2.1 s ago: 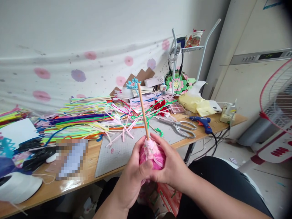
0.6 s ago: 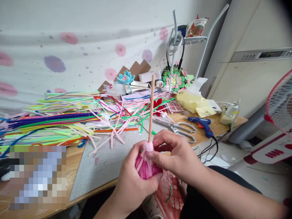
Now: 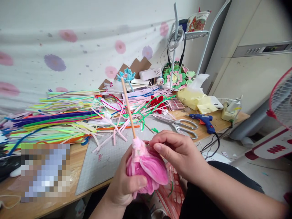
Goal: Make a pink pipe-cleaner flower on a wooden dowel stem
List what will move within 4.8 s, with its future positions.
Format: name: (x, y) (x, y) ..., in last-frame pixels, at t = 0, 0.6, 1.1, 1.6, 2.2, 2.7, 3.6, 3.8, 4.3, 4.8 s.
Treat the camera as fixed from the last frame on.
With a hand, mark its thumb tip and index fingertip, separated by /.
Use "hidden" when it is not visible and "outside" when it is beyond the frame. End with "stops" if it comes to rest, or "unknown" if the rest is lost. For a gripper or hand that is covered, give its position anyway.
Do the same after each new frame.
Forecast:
pink pipe-cleaner flower on wooden dowel: (141, 159) (138, 159) (155, 167) (159, 162) (157, 162) (146, 154) (140, 156) (140, 158) (137, 152) (131, 150)
blue hot glue gun: (205, 120) (205, 120) (205, 120) (205, 120) (205, 120) (205, 118) (191, 156) (190, 157) (191, 142) (197, 123)
left hand: (147, 179)/(146, 145) (141, 176)/(142, 145) (165, 189)/(147, 144) (166, 180)/(150, 143) (166, 171)/(151, 145) (156, 163)/(140, 141) (148, 167)/(136, 141) (147, 170)/(136, 141) (144, 163)/(131, 140) (139, 157)/(125, 137)
right hand: (155, 145)/(150, 150) (159, 164)/(151, 172) (159, 160)/(155, 156) (169, 148)/(164, 154) (173, 139)/(173, 141) (205, 116)/(207, 116) (180, 173)/(170, 160) (179, 176)/(165, 155) (185, 161)/(179, 156) (198, 152)/(191, 137)

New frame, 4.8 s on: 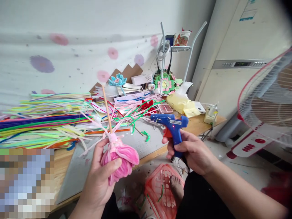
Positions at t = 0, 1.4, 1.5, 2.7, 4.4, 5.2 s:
pink pipe-cleaner flower on wooden dowel: (116, 151) (122, 164) (122, 166) (120, 186) (112, 162) (107, 168)
blue hot glue gun: (172, 125) (180, 126) stops
left hand: (123, 156)/(112, 139) (122, 177)/(120, 147) (122, 184)/(121, 148) (124, 213)/(124, 162) (120, 167)/(110, 146) (118, 176)/(111, 152)
right hand: (175, 149)/(170, 137) (182, 122)/(177, 119) (169, 126)/(166, 125) (128, 172)/(125, 170) (141, 180)/(139, 206) (121, 176)/(106, 158)

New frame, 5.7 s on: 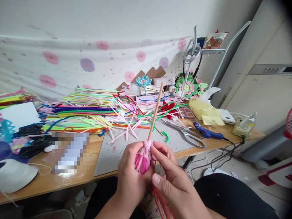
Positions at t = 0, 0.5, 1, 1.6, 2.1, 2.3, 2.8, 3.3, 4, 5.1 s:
pink pipe-cleaner flower on wooden dowel: (144, 157) (142, 153) (152, 161) (150, 163) (147, 162) (148, 166) (142, 159) (136, 133) (139, 118) (136, 117)
left hand: (149, 159)/(146, 144) (150, 157)/(142, 142) (161, 172)/(150, 145) (154, 165)/(153, 150) (155, 170)/(145, 148) (155, 181)/(146, 148) (149, 173)/(140, 143) (138, 137)/(133, 123) (142, 120)/(138, 111) (140, 122)/(136, 113)
right hand: (154, 176)/(151, 148) (141, 191)/(139, 162) (159, 152)/(155, 152) (157, 152)/(157, 161) (155, 152)/(157, 157) (164, 147)/(162, 149) (172, 147)/(171, 149) (175, 124)/(177, 133) (164, 122)/(165, 122) (152, 140)/(153, 142)

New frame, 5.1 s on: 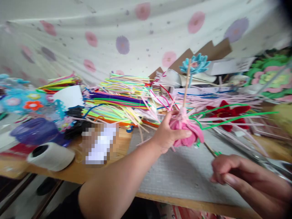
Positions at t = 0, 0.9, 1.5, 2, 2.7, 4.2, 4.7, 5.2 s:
pink pipe-cleaner flower on wooden dowel: (184, 123) (189, 122) (189, 123) (189, 123) (186, 120) (180, 117) (182, 119) (182, 120)
left hand: (193, 135)/(182, 114) (198, 129)/(188, 111) (198, 129)/(188, 112) (198, 130)/(188, 112) (194, 129)/(184, 109) (188, 123)/(177, 106) (191, 125)/(179, 107) (191, 129)/(179, 109)
right hand: (216, 176)/(215, 177) (269, 173)/(260, 170) (289, 178)/(271, 167) (289, 177)/(270, 172) (262, 190)/(252, 194) (266, 198)/outside (229, 158)/(223, 160) (205, 117)/(204, 112)

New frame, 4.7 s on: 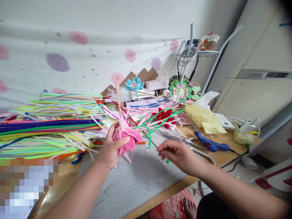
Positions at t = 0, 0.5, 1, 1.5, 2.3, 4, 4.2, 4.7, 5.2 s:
pink pipe-cleaner flower on wooden dowel: (125, 133) (125, 133) (123, 133) (129, 140) (138, 151) (140, 145) (141, 145) (143, 149) (141, 149)
pale pink pipe cleaner: hidden hidden (158, 79) (172, 118) (181, 136) hidden (167, 83) (98, 150) (112, 150)
left hand: (130, 136)/(123, 122) (131, 139)/(124, 124) (130, 138)/(123, 123) (134, 151)/(130, 130) (134, 168)/(142, 135) (142, 154)/(140, 136) (142, 155)/(140, 134) (137, 154)/(141, 143) (138, 149)/(141, 140)
right hand: (159, 152)/(158, 155) (151, 124)/(151, 120) (160, 85)/(160, 87) (165, 113)/(158, 112) (174, 135)/(172, 137) unknown

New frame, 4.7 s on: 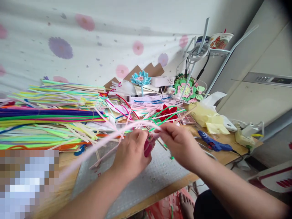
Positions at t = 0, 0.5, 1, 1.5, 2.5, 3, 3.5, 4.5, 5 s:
pale pink pipe cleaner: (107, 140) (120, 141) (132, 172) (130, 108) (142, 125) (138, 125) (137, 130) (147, 115) (209, 85)
left hand: (144, 148)/(148, 138) (146, 143)/(149, 134) (156, 149)/(154, 131) (159, 155)/(154, 132) (158, 157)/(153, 134) (153, 151)/(154, 135) (156, 154)/(157, 138) (156, 150)/(148, 132) (157, 153)/(148, 129)
right hand: (160, 133)/(157, 135) (153, 139)/(149, 137) (157, 144)/(154, 143) (156, 137)/(162, 138) (162, 139)/(167, 139) (155, 140)/(159, 140) (156, 138)/(160, 142) (168, 129)/(171, 133) (186, 122)/(186, 124)

